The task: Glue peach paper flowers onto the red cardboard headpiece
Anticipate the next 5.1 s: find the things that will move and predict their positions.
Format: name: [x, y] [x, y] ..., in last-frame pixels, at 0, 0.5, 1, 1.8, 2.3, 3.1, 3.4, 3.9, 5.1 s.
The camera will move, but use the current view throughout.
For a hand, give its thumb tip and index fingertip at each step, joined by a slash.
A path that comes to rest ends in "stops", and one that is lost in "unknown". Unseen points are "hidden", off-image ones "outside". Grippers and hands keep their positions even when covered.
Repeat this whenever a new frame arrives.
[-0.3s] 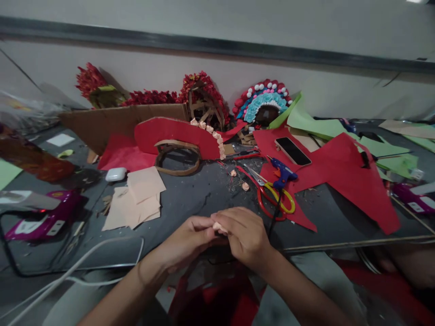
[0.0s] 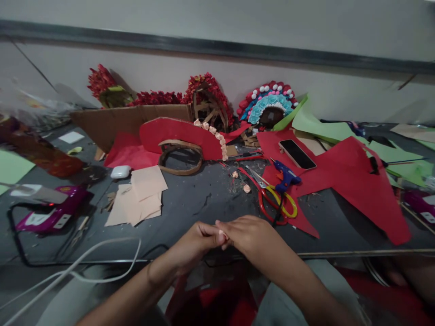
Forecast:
small peach paper flower: [225, 239] [225, 241] [218, 222] hidden hidden hidden hidden hidden [218, 206]
left hand: [227, 236]/[224, 250] [227, 239]/[225, 253] [218, 223]/[228, 232] [225, 223]/[231, 235] [222, 223]/[230, 234] [216, 213]/[223, 213] [219, 213]/[226, 217] [213, 220]/[220, 230] [180, 199]/[187, 199]
right hand: [223, 239]/[213, 225] [228, 239]/[211, 230] [223, 221]/[214, 223] [226, 229]/[214, 216] [226, 224]/[213, 222] [241, 201]/[236, 186] [235, 185]/[228, 180] [208, 191]/[218, 178] [202, 248]/[191, 239]

